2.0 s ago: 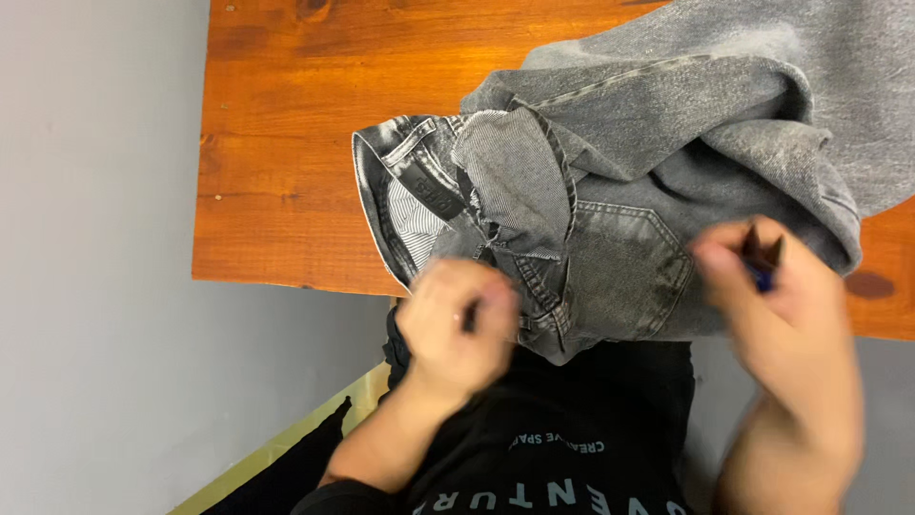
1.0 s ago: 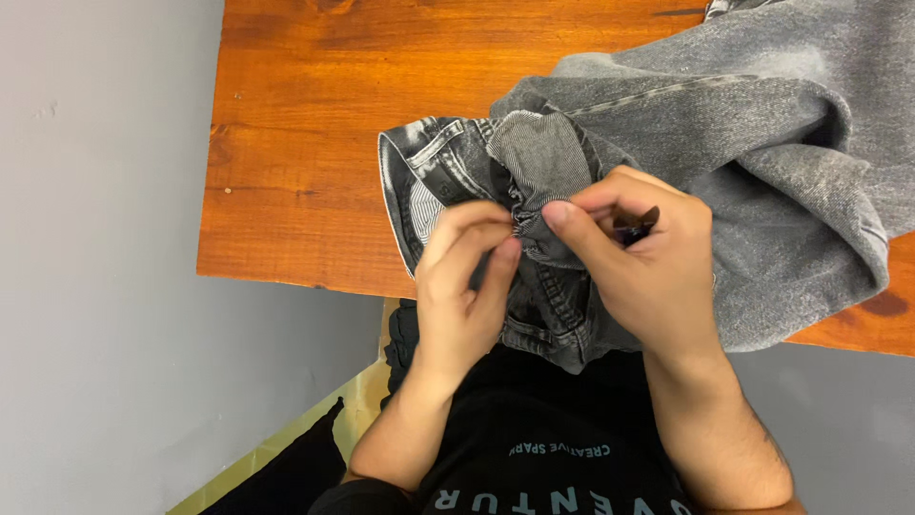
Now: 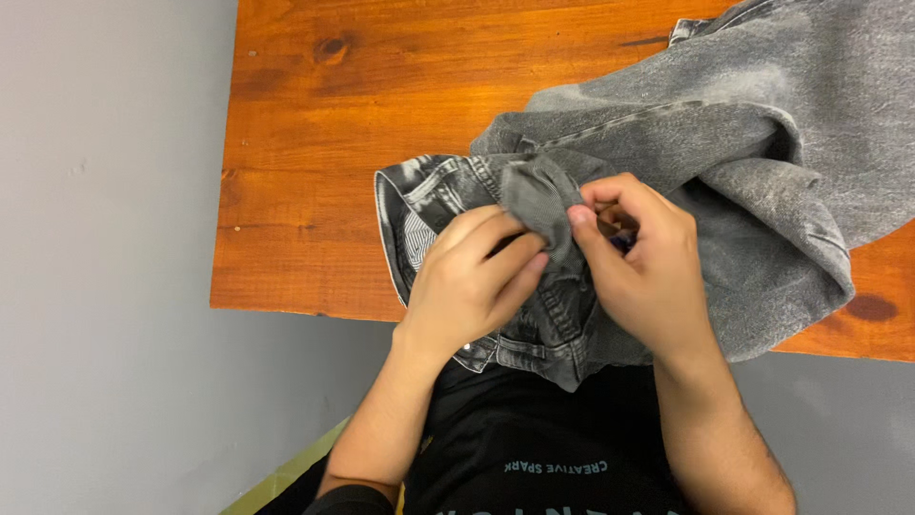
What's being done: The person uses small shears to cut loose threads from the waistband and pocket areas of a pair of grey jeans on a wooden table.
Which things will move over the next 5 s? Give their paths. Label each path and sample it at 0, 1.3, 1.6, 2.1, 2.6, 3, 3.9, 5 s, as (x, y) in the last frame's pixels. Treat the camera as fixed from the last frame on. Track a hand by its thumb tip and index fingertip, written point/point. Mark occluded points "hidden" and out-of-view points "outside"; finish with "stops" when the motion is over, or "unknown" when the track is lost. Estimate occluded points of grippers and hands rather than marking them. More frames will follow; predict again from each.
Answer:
grey denim jeans: (643, 193) (666, 182) (657, 162) (654, 147) (607, 130) (604, 137) (599, 146) (602, 153)
small blue-handled thread shears: (620, 233) (823, 208) (823, 163) (570, 279) (579, 227) (638, 200) (603, 247) (622, 320)
left hand: (542, 260)/(532, 256) (567, 161)/(562, 75) (472, 147)/(467, 97) (418, 135)/(425, 133) (527, 246)/(505, 195) (495, 258)/(527, 224) (521, 242)/(522, 209) (540, 290)/(564, 296)
right hand: (571, 221)/(574, 224) (765, 178)/(771, 162) (768, 163)/(801, 109) (552, 292)/(564, 248) (559, 234)/(552, 224) (576, 199)/(587, 235) (542, 232)/(545, 227) (579, 330)/(583, 307)

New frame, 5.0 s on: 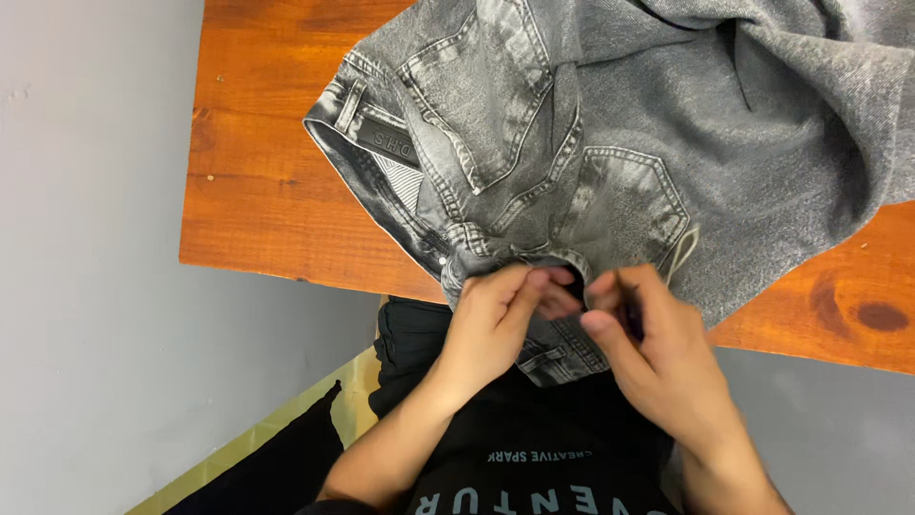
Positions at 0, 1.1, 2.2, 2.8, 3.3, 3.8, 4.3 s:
grey denim jeans: (629, 129) (620, 144) (663, 141) (680, 93) (677, 86) (690, 91) (686, 116)
small blue-handled thread shears: (631, 318) hidden (679, 248) (815, 189) (823, 112) (726, 174) (703, 185)
left hand: (546, 278)/(571, 286) (523, 296)/(517, 302) (603, 276)/(609, 262) (641, 166)/(653, 110) (707, 93)/(691, 87) (657, 143)/(686, 103) (636, 231)/(617, 235)
right hand: (583, 324)/(590, 299) (562, 296)/(593, 337) (622, 224)/(620, 243) (763, 154)/(808, 108) (784, 103)/(786, 122) (694, 183)/(708, 154) (668, 192)/(668, 197)

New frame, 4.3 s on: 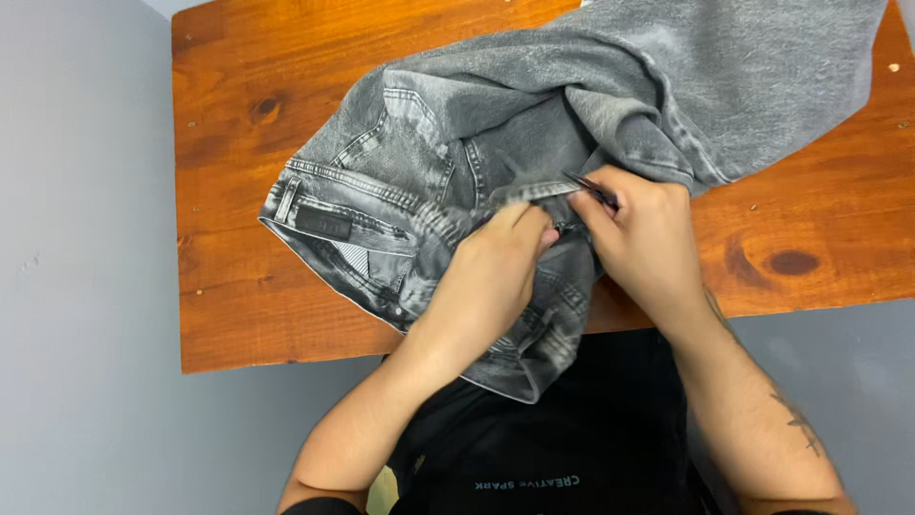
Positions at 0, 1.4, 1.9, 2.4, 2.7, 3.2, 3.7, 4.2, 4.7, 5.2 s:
grey denim jeans: (565, 143) (524, 168) (507, 178) (509, 177) (513, 178) (510, 181) (518, 179) (514, 179) (514, 180) (522, 178)
small blue-handled thread shears: (598, 193) (576, 249) (583, 281) (560, 308) (546, 323) (524, 348) (520, 347) (517, 344) hidden hidden
left hand: (551, 240)/(540, 248) (425, 268)/(435, 301) (465, 309)/(459, 328) (459, 323)/(462, 333) (457, 324)/(462, 329) (454, 325)/(461, 332) (457, 329)/(463, 332) (459, 329)/(465, 335) (451, 309)/(449, 299) (442, 299)/(441, 333)
right hand: (573, 204)/(573, 208) (515, 264)/(504, 251) (556, 302)/(559, 313) (511, 341)/(525, 381) (499, 335)/(528, 379) (497, 328)/(541, 376) (491, 332)/(531, 379) (488, 328)/(527, 374) (525, 353)/(542, 388) (496, 340)/(518, 383)

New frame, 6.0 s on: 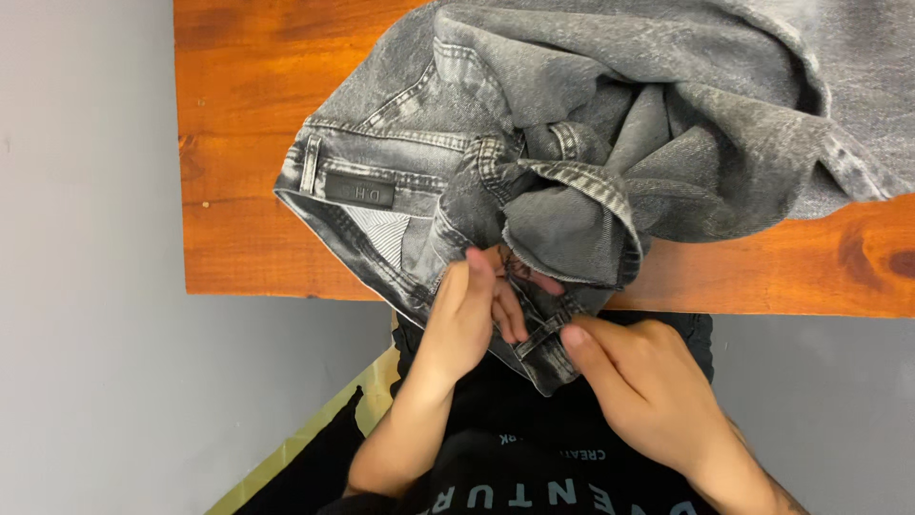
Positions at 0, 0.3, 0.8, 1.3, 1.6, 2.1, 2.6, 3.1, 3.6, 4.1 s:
small blue-handled thread shears: hidden (608, 347) (598, 333) (588, 318) (582, 308) hidden hidden hidden hidden hidden
left hand: (485, 289)/(534, 307) (532, 274)/(514, 305) (490, 269)/(501, 284) (496, 281)/(503, 290) (474, 258)/(494, 274) (505, 262)/(501, 292) (491, 262)/(500, 288) (492, 270)/(499, 294) (493, 275)/(500, 298) (494, 279)/(500, 300)
right hand: (573, 340)/(604, 384) (626, 354)/(630, 404) (552, 302)/(562, 342) (557, 301)/(585, 346) (597, 312)/(599, 366) (564, 309)/(582, 353) (552, 301)/(580, 348) (551, 300)/(579, 347) (540, 296)/(562, 342) (533, 291)/(554, 339)

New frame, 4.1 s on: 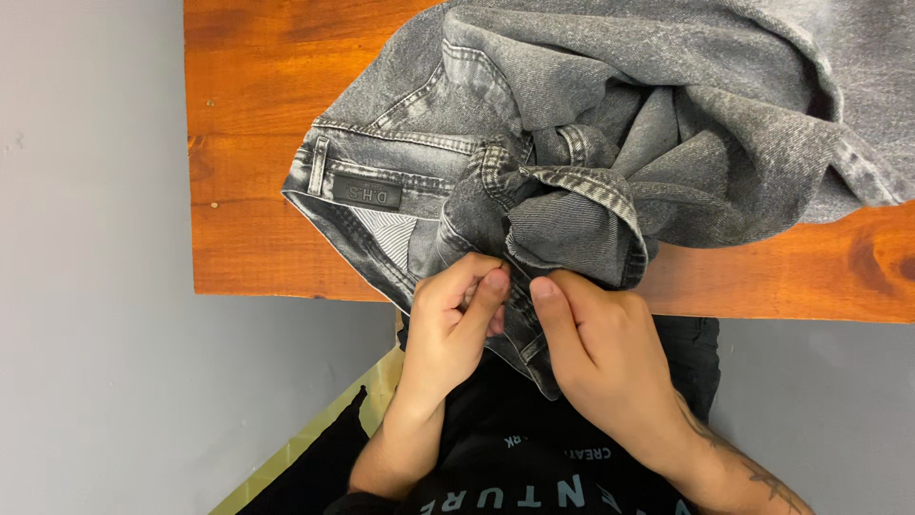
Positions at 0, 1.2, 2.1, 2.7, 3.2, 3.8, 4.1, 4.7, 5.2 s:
grey denim jeans: (610, 126) (654, 129) (607, 128) (617, 122) (618, 129) (618, 129) (620, 130) (632, 128) (619, 132)
small blue-handled thread shears: hidden (672, 274) (614, 274) (619, 322) (573, 329) (590, 333) (622, 331) (574, 324) (544, 308)
left hand: (502, 279)/(508, 300) (587, 296)/(565, 304) (536, 282)/(506, 312) (504, 295)/(513, 302) (512, 295)/(511, 298) (463, 277)/(460, 308) (553, 333)/(534, 297) (509, 290)/(516, 291) (509, 294)/(511, 303)
right hand: (542, 292)/(562, 340) (605, 282)/(634, 275) (552, 268)/(604, 310) (611, 328)/(614, 319) (593, 341)/(604, 400) (615, 340)/(620, 404) (648, 339)/(642, 397) (599, 338)/(597, 388) (557, 321)/(577, 363)

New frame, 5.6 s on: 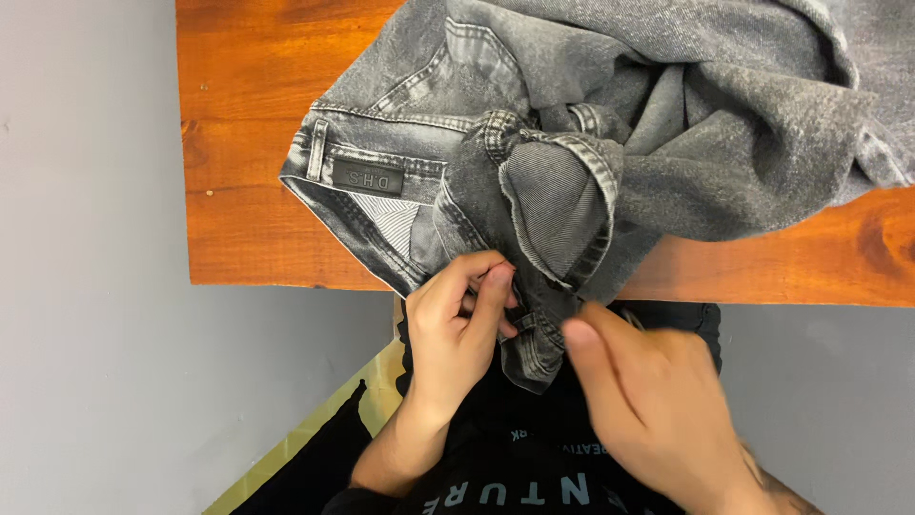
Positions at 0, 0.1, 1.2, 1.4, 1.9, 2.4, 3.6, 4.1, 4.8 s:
grey denim jeans: (620, 109) (619, 110) (619, 105) (619, 108) (619, 108) (620, 106) (646, 109) (631, 109) (630, 111)
small blue-handled thread shears: (569, 310) (570, 309) (578, 293) (575, 294) (568, 286) (574, 285) (646, 273) (671, 291) (645, 332)
left hand: (501, 275)/(508, 280) (500, 275)/(508, 279) (503, 290)/(512, 304) (510, 303)/(519, 318) (512, 309)/(518, 331) (516, 320)/(519, 341) (570, 293)/(529, 330) (549, 302)/(553, 301) (543, 289)/(551, 289)
right hand: (579, 335)/(602, 376) (589, 343)/(605, 382) (582, 316)/(610, 357) (582, 317)/(606, 355) (576, 306)/(602, 345) (586, 309)/(616, 350) (575, 273)/(628, 324) (643, 296)/(641, 319) (628, 355)/(638, 333)

